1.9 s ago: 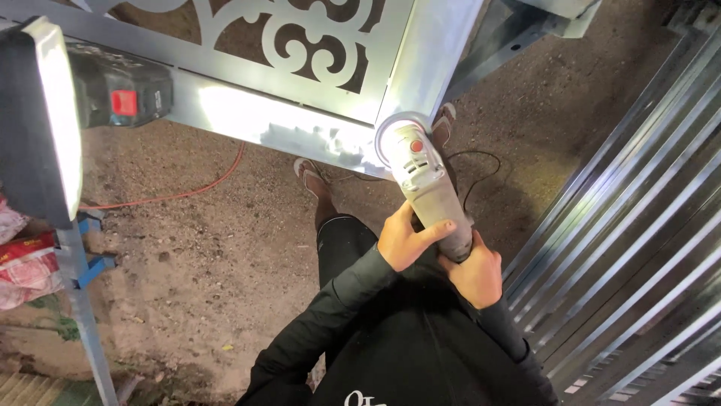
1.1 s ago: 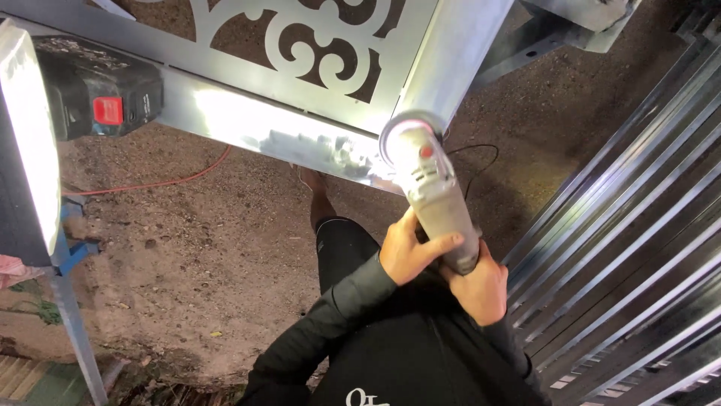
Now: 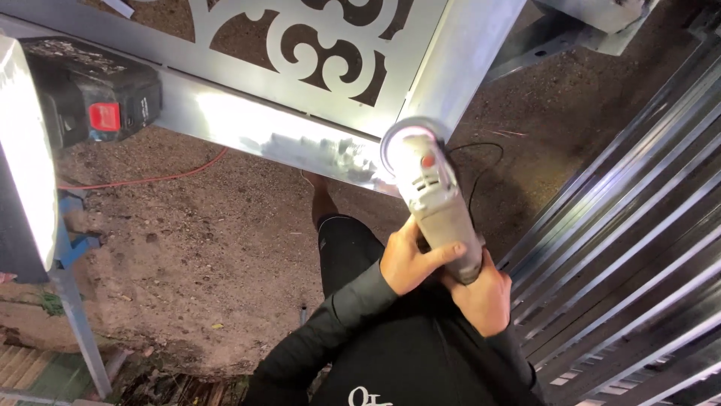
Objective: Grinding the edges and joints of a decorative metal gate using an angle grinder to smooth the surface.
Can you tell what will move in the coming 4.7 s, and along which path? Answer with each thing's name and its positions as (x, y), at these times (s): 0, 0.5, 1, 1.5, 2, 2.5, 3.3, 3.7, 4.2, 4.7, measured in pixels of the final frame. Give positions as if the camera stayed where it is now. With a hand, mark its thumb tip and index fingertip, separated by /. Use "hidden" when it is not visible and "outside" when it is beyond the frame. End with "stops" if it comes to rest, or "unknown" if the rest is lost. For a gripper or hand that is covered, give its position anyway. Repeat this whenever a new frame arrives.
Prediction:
grey angle grinder: (434, 200) (435, 214) (440, 230) (446, 231) (444, 208) (437, 187) (457, 234) (421, 246) (437, 223) (425, 225)
left hand: (461, 253)/(441, 219) (461, 261)/(441, 226) (466, 272)/(446, 235) (474, 271)/(449, 245) (475, 256)/(451, 229) (466, 241)/(444, 211) (477, 291)/(459, 249) (452, 290)/(441, 259) (450, 281)/(432, 236) (434, 278)/(419, 233)
right hand: (442, 277)/(478, 247) (442, 284)/(481, 256) (446, 297)/(484, 268) (448, 299)/(480, 275) (445, 283)/(483, 258) (446, 267)/(485, 235) (472, 299)/(516, 268) (451, 300)/(489, 266) (454, 289)/(495, 255) (445, 288)/(480, 263)

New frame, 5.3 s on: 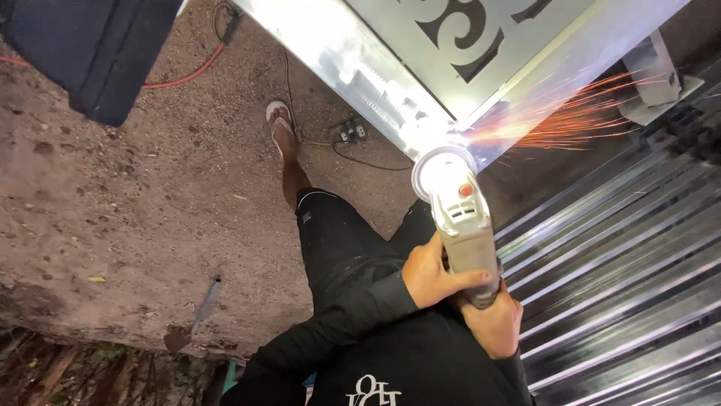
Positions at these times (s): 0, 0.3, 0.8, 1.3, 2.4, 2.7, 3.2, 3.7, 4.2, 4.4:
grey angle grinder: (462, 224) (449, 212) (437, 208) (445, 220) (465, 230) (441, 208) (448, 198) (449, 193) (441, 170) (468, 202)
left hand: (486, 276)/(463, 233) (477, 265)/(448, 225) (469, 258)/(440, 220) (477, 271)/(449, 235) (491, 279)/(464, 241) (477, 260)/(448, 227) (484, 252)/(452, 225) (484, 246)/(453, 218) (477, 230)/(449, 193) (490, 259)/(463, 220)
right hand: (452, 293)/(495, 272) (445, 283)/(482, 258) (437, 278)/(476, 248) (446, 288)/(484, 258) (457, 295)/(499, 271) (447, 279)/(485, 256) (449, 276)/(487, 252) (447, 265)/(486, 245) (445, 249)/(481, 226) (459, 274)/(488, 264)

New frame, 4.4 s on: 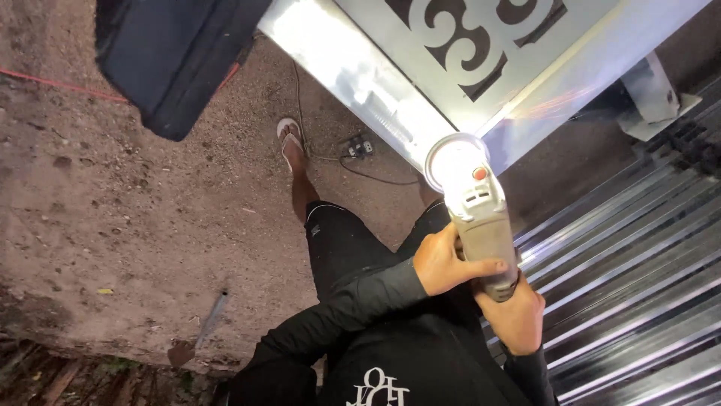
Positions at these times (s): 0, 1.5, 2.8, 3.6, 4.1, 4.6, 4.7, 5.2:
grey angle grinder: (478, 211) (487, 247) (376, 289) (392, 229) (427, 232) (463, 254) (478, 260) (429, 239)
left hand: (501, 263)/(474, 227) (517, 307)/(489, 269) (389, 352)/(385, 312) (474, 274)/(456, 256) (479, 271)/(463, 250) (475, 299)/(458, 265) (472, 307)/(455, 270) (479, 281)/(464, 255)
right hand: (470, 282)/(498, 272) (456, 307)/(482, 301) (317, 337)/(337, 324) (344, 308)/(375, 277) (391, 297)/(416, 277) unknown

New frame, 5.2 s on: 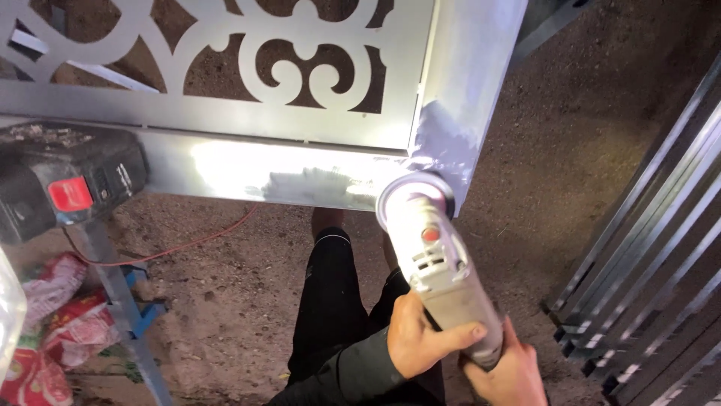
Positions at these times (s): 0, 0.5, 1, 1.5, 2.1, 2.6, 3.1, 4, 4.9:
grey angle grinder: (439, 273) (516, 249) (510, 244) (465, 254) (476, 248) (529, 230) (479, 245) (533, 229) (485, 236)
left hand: (481, 330)/(467, 290) (535, 315)/(512, 256) (539, 307)/(514, 252) (511, 308)/(485, 266) (520, 308)/(495, 263) (550, 297)/(523, 242) (525, 301)/(497, 257) (549, 297)/(523, 235) (521, 296)/(499, 246)
right hand: (466, 359)/(490, 317) (520, 342)/(554, 309) (532, 337)/(565, 293) (505, 340)/(535, 287) (510, 337)/(534, 295) (539, 328)/(565, 296) (521, 331)/(539, 291) (543, 325)/(571, 291) (519, 330)/(545, 284)

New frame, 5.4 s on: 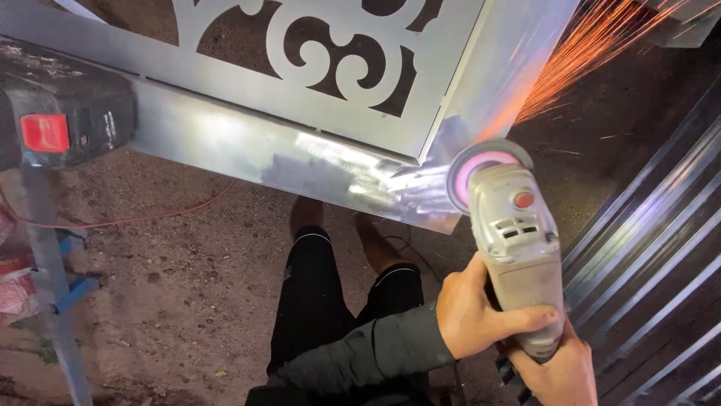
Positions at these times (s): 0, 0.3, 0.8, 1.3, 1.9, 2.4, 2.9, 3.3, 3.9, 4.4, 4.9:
grey angle grinder: (514, 248) (438, 259) (545, 257) (465, 279) (446, 289) (443, 290) (501, 284) (451, 285) (452, 282) (428, 281) (496, 276)
left hand: (544, 314)/(515, 259) (493, 313)/(471, 280) (569, 324)/(533, 268) (519, 338)/(497, 304) (504, 345)/(483, 318) (502, 349)/(482, 314) (537, 353)/(508, 296) (501, 347)/(478, 307) (504, 344)/(483, 306) (488, 343)/(470, 308) (531, 345)/(504, 285)
right hand: (507, 344)/(535, 315) (469, 352)/(489, 310) (520, 351)/(550, 325) (488, 368)/(514, 323) (476, 372)/(493, 332) (470, 378)/(496, 330) (495, 375)/(525, 335) (469, 375)/(510, 327) (472, 370)/(494, 333) (456, 371)/(479, 328) (490, 367)/(520, 332)

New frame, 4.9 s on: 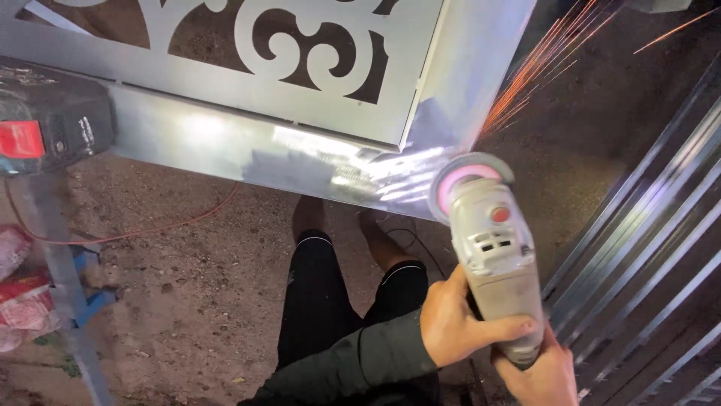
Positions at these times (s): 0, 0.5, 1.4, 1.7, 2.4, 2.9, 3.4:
grey angle grinder: (493, 259) (496, 281) (456, 280) (462, 280) (440, 394) (147, 382) outside
left hand: (524, 324)/(499, 266) (527, 345)/(506, 293) (507, 347)/(487, 302) (511, 350)/(481, 298) outside outside/(176, 393) (20, 398)/(81, 377)
right hand: (495, 354)/(525, 317) (494, 372)/(532, 333) (468, 368)/(491, 331) (469, 364)/(487, 334) outside/(425, 402) outside/(212, 394) outside

